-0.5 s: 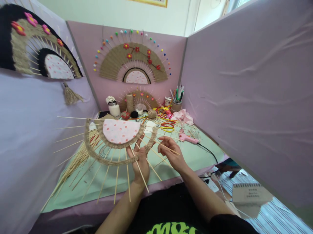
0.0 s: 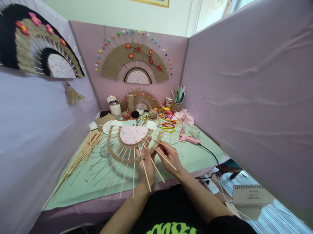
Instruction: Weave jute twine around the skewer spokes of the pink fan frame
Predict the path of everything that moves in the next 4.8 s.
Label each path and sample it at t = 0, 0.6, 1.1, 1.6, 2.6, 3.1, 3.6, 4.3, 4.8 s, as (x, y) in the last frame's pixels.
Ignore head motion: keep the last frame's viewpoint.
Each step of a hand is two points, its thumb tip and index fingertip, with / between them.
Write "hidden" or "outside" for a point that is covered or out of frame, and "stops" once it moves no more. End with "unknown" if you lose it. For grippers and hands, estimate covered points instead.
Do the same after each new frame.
pink fan frame with skewer spokes and jute bands: (134, 144) (141, 141) (160, 128) (147, 150) (139, 150) (138, 150) (137, 150) stops
left hand: (146, 146)/(140, 137) (162, 157)/(153, 140) (130, 222)/(151, 195) (143, 111)/(146, 106) (133, 120)/(131, 116) (126, 117)/(129, 115) (126, 115)/(129, 115) (129, 115)/(131, 117) (126, 115)/(128, 116)
right hand: (157, 148)/(154, 144) (165, 136)/(160, 142) (181, 106)/(180, 115) (150, 117)/(154, 124) (141, 118)/(140, 117) (144, 117)/(144, 118) (143, 119)/(143, 120) (143, 104)/(146, 105) (148, 105)/(147, 109)

